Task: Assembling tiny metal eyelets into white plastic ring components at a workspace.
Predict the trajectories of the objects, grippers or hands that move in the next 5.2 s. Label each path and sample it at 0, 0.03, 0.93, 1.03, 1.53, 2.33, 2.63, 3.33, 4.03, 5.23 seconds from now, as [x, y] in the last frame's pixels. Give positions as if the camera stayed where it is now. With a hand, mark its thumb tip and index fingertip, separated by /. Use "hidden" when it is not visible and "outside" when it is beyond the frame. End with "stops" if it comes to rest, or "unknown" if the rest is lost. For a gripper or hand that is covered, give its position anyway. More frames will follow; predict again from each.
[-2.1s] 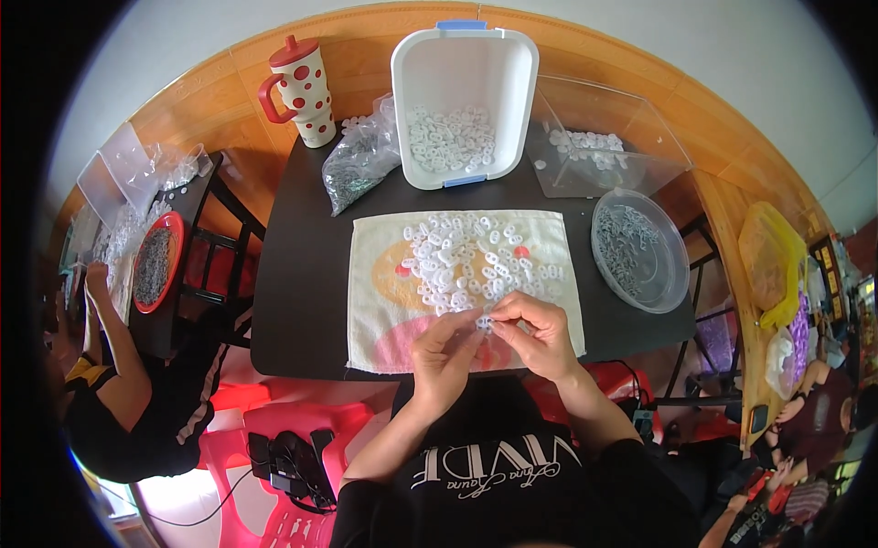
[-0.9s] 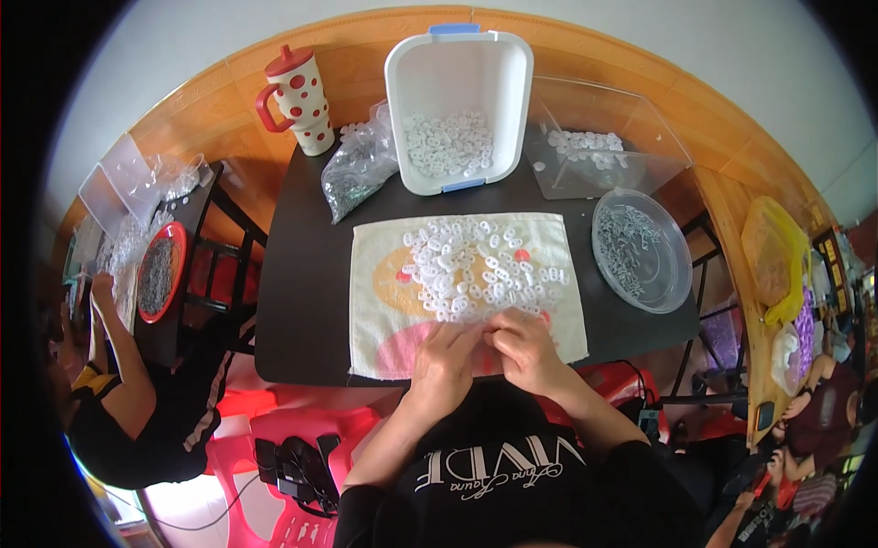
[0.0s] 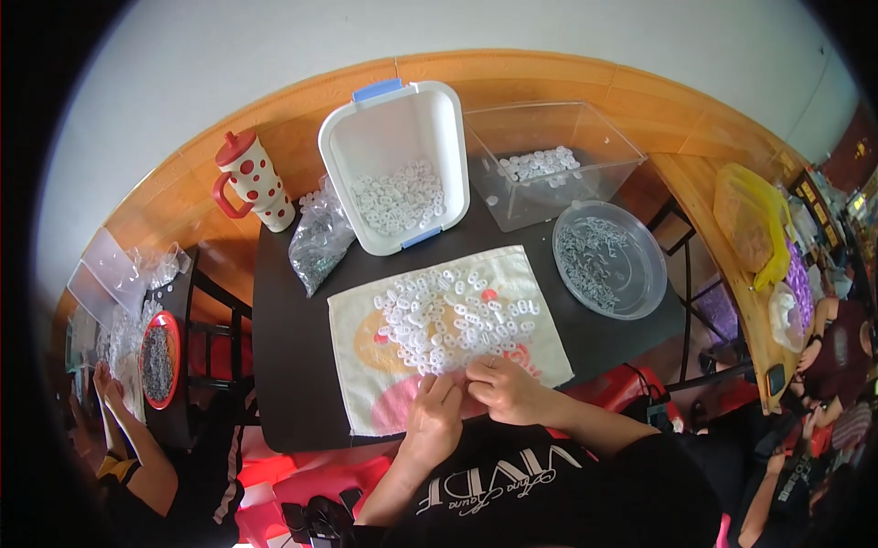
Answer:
pile of white plastic rings: [446, 319] [446, 319] [428, 321] [426, 321] [436, 322] [426, 318] [436, 323] [434, 320] [443, 317] [443, 317]
white plastic ring piece: hidden hidden hidden hidden hidden hidden hidden hidden [439, 386] [469, 382]
left hand: [453, 399]/[463, 388] [453, 398]/[463, 385] [468, 396]/[467, 385] [469, 395]/[468, 384] [467, 396]/[466, 383] [465, 396]/[466, 387] [464, 397]/[464, 387] [466, 396]/[465, 387] [455, 385]/[454, 373] [465, 382]/[465, 378]
right hand: [485, 404]/[483, 397] [485, 402]/[483, 396] [472, 317]/[463, 313] [469, 326]/[456, 325] [502, 344]/[494, 337] [453, 353]/[434, 348] [507, 325]/[494, 320] [465, 322]/[451, 315] [464, 334]/[460, 331] [618, 259]/[608, 253]

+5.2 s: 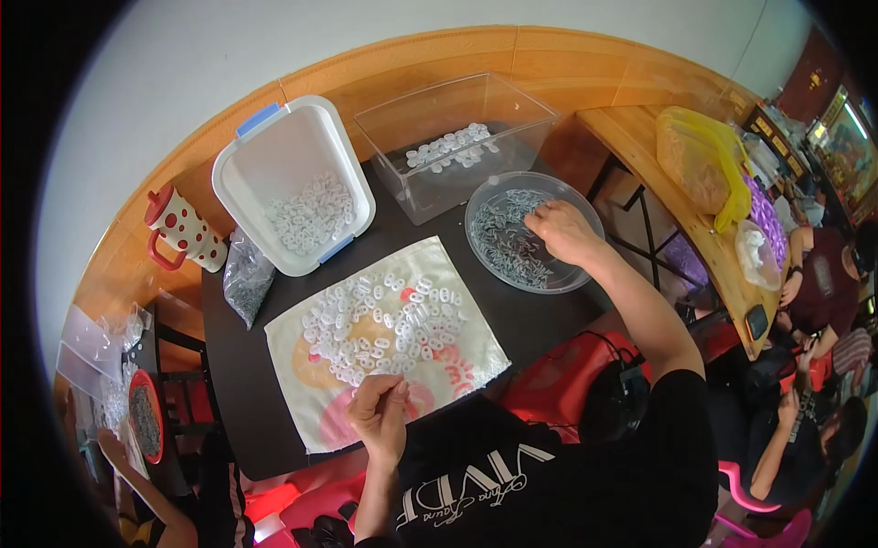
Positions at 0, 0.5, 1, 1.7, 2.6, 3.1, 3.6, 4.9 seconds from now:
white plastic ring piece: [405, 385] [403, 386] [402, 390] [405, 375] [402, 378] [401, 376] [392, 372] [399, 375]
tiny metal eyelet: hidden hidden [527, 205] [390, 367] [392, 371] [396, 363] hidden [394, 373]
left hand: [402, 386]/[400, 382] [396, 385]/[398, 384] [397, 389]/[398, 386] [403, 386]/[387, 360] [402, 388]/[382, 360] [403, 387]/[384, 362] [389, 383]/[382, 371] [401, 383]/[388, 365]
right hand: [549, 228]/[537, 224] [543, 225]/[538, 223] [541, 222]/[537, 214] [404, 368]/[390, 367] [405, 371]/[393, 371] [408, 363]/[398, 361] [428, 391]/[414, 381] [401, 367]/[402, 367]

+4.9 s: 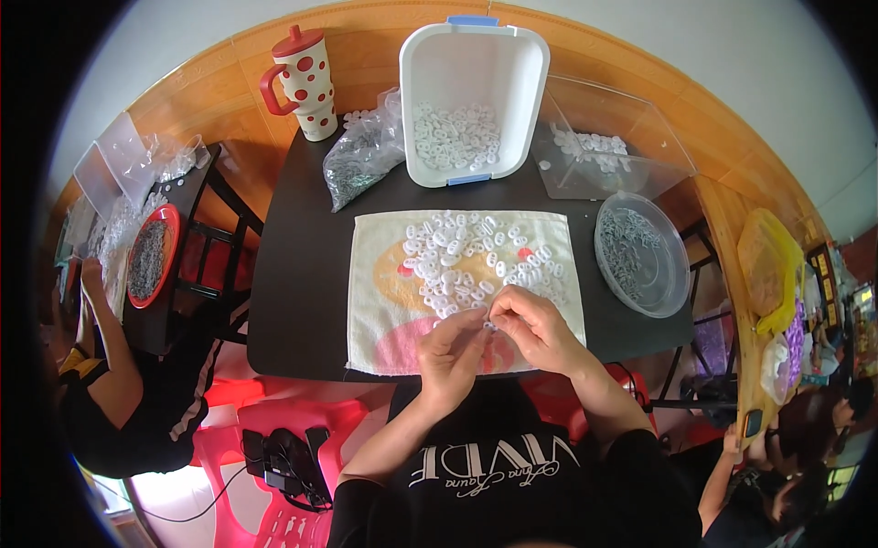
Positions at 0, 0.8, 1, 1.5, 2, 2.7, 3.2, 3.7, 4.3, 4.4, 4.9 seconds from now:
right hand: [498, 318]/[500, 318] [493, 325]/[499, 321] [497, 323]/[498, 316] [498, 318]/[489, 308] [492, 318]/[489, 315] [539, 311]/[535, 305] [515, 325]/[511, 315] [522, 331]/[513, 323] [526, 339]/[519, 332] [521, 342]/[512, 335] [529, 338]/[524, 336]

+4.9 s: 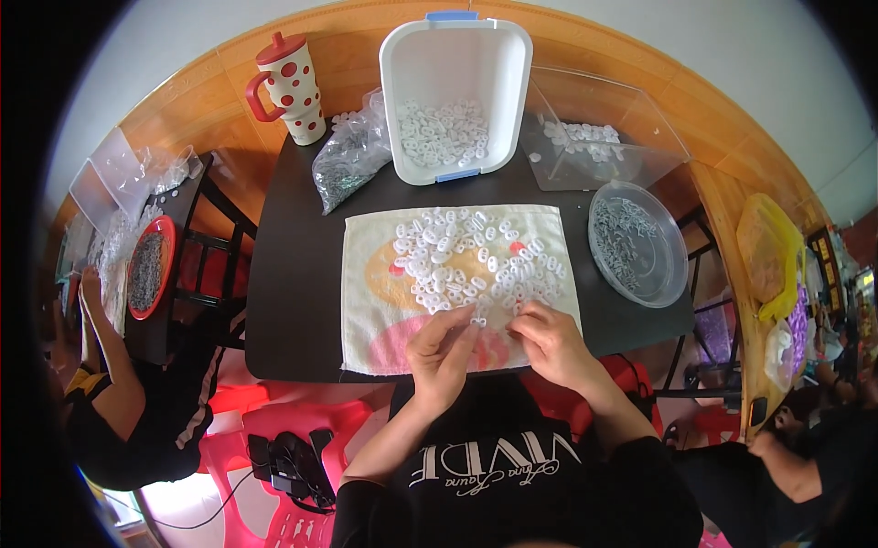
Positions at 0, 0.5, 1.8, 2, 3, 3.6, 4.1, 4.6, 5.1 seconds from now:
white plastic ring cover: hidden [495, 302] [483, 319] [483, 319] hidden hidden hidden hidden hidden
left hand: [470, 331]/[470, 309] [476, 335]/[473, 303] [477, 337]/[477, 305] [476, 336]/[476, 306] [473, 340]/[483, 319] [470, 341]/[481, 329] [471, 351]/[481, 342] [464, 366]/[478, 354] [469, 357]/[482, 341]
right hand: [524, 332]/[518, 331] [505, 304]/[505, 302] [497, 315]/[492, 313] [494, 320]/[492, 317] [498, 337]/[495, 332] [505, 338]/[492, 335] [501, 356]/[501, 351] [502, 374]/[502, 367] [500, 361]/[502, 358]

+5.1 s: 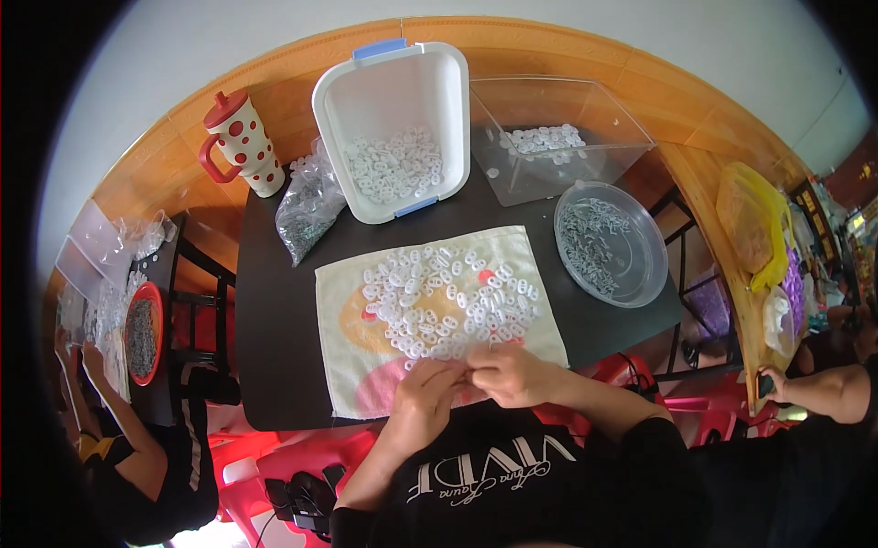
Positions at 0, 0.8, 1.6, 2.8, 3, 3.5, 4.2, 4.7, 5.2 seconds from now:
pile of white plastic rings: [444, 303] [444, 303] [444, 303] [444, 303] [438, 293] [428, 317] [436, 306] [426, 305] [426, 305]
left hand: [452, 387]/[462, 370] [452, 375]/[455, 359] [463, 387]/[455, 363] [334, 265]/[336, 260] [327, 272]/[327, 272] [327, 312]/[327, 289] [339, 374]/[335, 366] [358, 385]/[356, 372] [386, 394]/[386, 385]
right hand: [484, 385]/[485, 383] [468, 367]/[469, 366] [479, 353]/[484, 354] [490, 244]/[486, 237] [496, 245]/[492, 243] [508, 266]/[499, 253] [539, 303]/[528, 287] [534, 296]/[523, 282] [504, 351]/[493, 342]

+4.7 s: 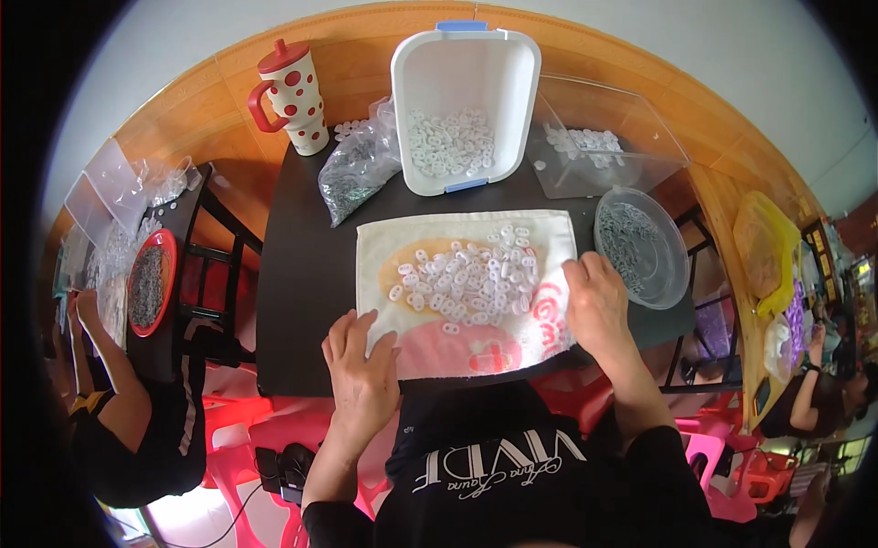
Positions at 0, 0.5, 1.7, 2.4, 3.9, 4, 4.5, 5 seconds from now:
left hand: [389, 353]/[390, 340] [417, 365]/[418, 356] [410, 371]/[410, 359] [435, 371]/[435, 359] [476, 336]/[485, 319] [467, 338]/[475, 322] [484, 347]/[487, 341] [480, 344]/[482, 334]
right hand: [574, 285]/[567, 270] [537, 335]/[528, 325] [647, 253]/[644, 237] [487, 300]/[474, 285] [547, 314]/[547, 305] [612, 273]/[613, 264] [635, 244]/[629, 236] [639, 244]/[631, 235]

